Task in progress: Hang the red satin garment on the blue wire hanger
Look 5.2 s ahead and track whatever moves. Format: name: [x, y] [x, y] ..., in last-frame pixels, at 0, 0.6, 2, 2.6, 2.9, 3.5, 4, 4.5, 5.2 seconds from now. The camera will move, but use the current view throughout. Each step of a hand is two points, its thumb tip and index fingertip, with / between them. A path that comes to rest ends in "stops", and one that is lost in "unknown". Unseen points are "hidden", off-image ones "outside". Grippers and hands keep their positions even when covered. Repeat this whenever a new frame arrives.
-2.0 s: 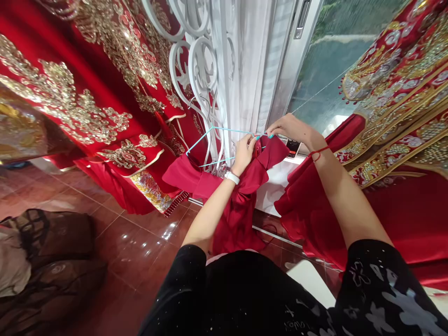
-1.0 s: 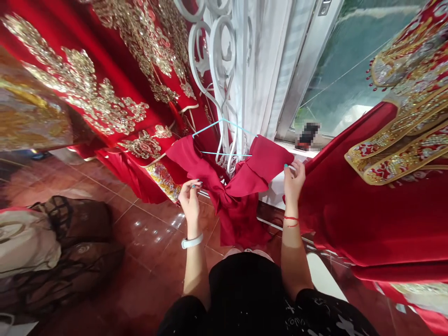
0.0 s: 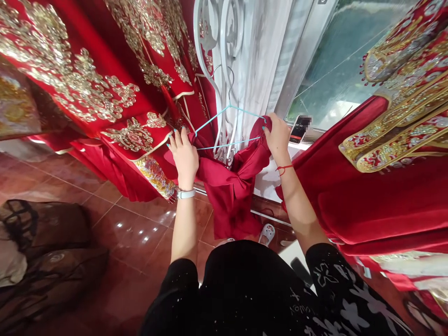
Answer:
red satin dress: [231, 189] [237, 183] [235, 203] [242, 199] [241, 199] [233, 203] [239, 201] [242, 202] [247, 197]
blue wire hanger: [229, 128] [223, 127] [194, 125] [211, 134] [205, 130] [193, 125] [192, 134] [227, 120] [227, 120]
left hand: [191, 148]/[187, 127] [186, 145]/[175, 132] [199, 174]/[199, 168] [194, 174]/[197, 167] [196, 175]/[199, 167] [190, 178]/[193, 171] [196, 174]/[198, 168] [190, 181]/[192, 174] [191, 190]/[197, 188]
right hand: [267, 128]/[264, 118] [269, 120]/[263, 114] [237, 158]/[232, 149] [259, 147]/[250, 141] [261, 146]/[257, 147] [232, 159]/[225, 152] [237, 158]/[232, 155] unknown

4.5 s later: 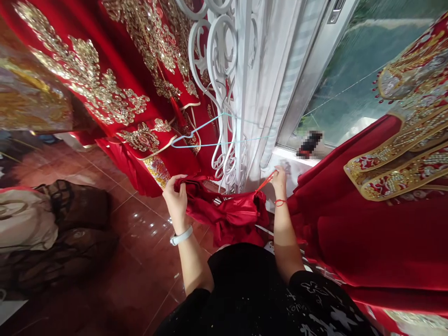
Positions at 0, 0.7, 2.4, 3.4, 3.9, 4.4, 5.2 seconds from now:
red satin dress: [231, 212] [238, 208] [233, 213] [232, 220] [226, 212] [235, 201] [238, 205]
blue wire hanger: [225, 130] [225, 130] [220, 140] [218, 136] [222, 142] [229, 140] [223, 136]
left hand: [182, 183]/[186, 177] [187, 193]/[194, 192] [193, 212]/[182, 200] [189, 223]/[176, 203] [168, 195]/[144, 181] [195, 147]/[171, 121] [208, 208]/[203, 211]

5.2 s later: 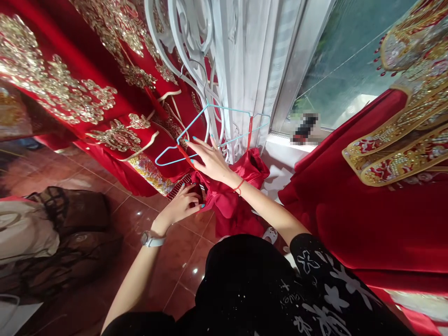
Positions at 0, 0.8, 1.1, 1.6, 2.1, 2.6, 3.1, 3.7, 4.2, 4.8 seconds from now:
red satin dress: [232, 201] [223, 199] [225, 196] [222, 198] [222, 198] [222, 199] [222, 198] [224, 194] [225, 192] [229, 188]
left hand: [202, 206]/[197, 209] [167, 157]/[155, 153] [187, 161]/[178, 145] [166, 182]/[167, 183] [156, 162]/[158, 169] [175, 164]/[175, 152] [177, 145]/[179, 147] [185, 154]/[185, 156] [186, 153]/[178, 137] [186, 151]/[182, 142]
right hand: [194, 159]/[182, 148] [191, 163]/[189, 165] [194, 161]/[190, 163] [187, 158]/[183, 155] [189, 157]/[186, 155] [190, 158]/[186, 157] [188, 158]/[186, 157] [189, 158]/[184, 158] [226, 145]/[217, 139] [276, 162]/[277, 164]

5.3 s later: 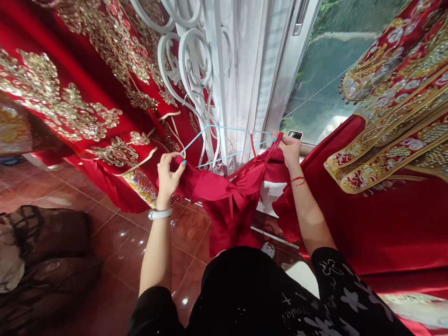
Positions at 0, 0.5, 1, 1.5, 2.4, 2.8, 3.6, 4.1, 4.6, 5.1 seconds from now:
red satin dress: [230, 199] [229, 199] [226, 199] [229, 198] [225, 197] [226, 197] [221, 206] [220, 205] [221, 200] [219, 191]
left hand: [185, 161]/[181, 156] [184, 164]/[182, 157] [179, 165]/[175, 158] [182, 162]/[178, 154] [182, 165]/[180, 157] [182, 165]/[180, 158] [183, 173]/[156, 158] [172, 166]/[160, 152] [173, 159]/[163, 151] [142, 164]/[143, 161]
right hand: [272, 138]/[273, 135] [245, 136]/[247, 134] [265, 162]/[263, 152] [260, 133]/[252, 136] [247, 149]/[246, 151] [243, 146]/[241, 150] [255, 156]/[259, 141] [248, 145]/[241, 138] [248, 140]/[241, 138] [267, 140]/[257, 140]

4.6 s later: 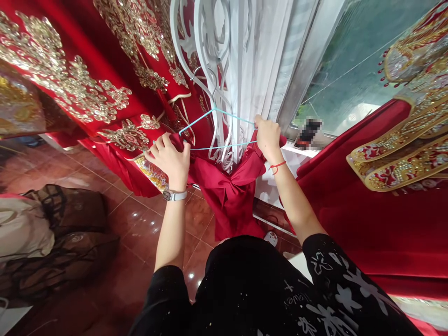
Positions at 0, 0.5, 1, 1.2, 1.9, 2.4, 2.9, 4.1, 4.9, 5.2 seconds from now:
red satin dress: [231, 189] [229, 181] [229, 201] [230, 204] [232, 199] [232, 200] [231, 201] [224, 198] [232, 192] [232, 197]
blue wire hanger: [216, 131] [216, 133] [214, 131] [214, 131] [214, 131] [198, 135] [204, 135] [214, 137] [213, 134] [215, 133]
left hand: [183, 145]/[173, 136] [152, 149]/[153, 146] [179, 173]/[181, 167] [182, 174]/[184, 166] [177, 187]/[178, 179] [187, 195]/[190, 192] [190, 214]/[192, 215] unknown
right hand: [263, 127]/[255, 125] [283, 128]/[272, 127] unknown

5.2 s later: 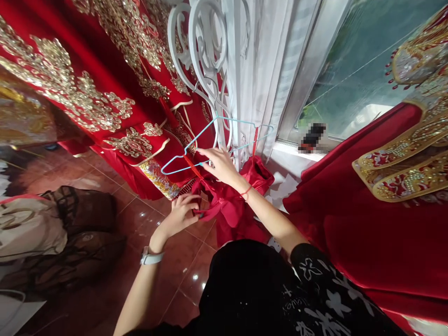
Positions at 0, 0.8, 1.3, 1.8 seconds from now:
left hand: [200, 214]/[198, 215] [182, 164]/[149, 141] [186, 179]/[171, 161] [188, 155]/[186, 154]
right hand: [202, 164]/[193, 157] [197, 170]/[195, 171] [254, 162]/[250, 156] [281, 162]/[277, 172]

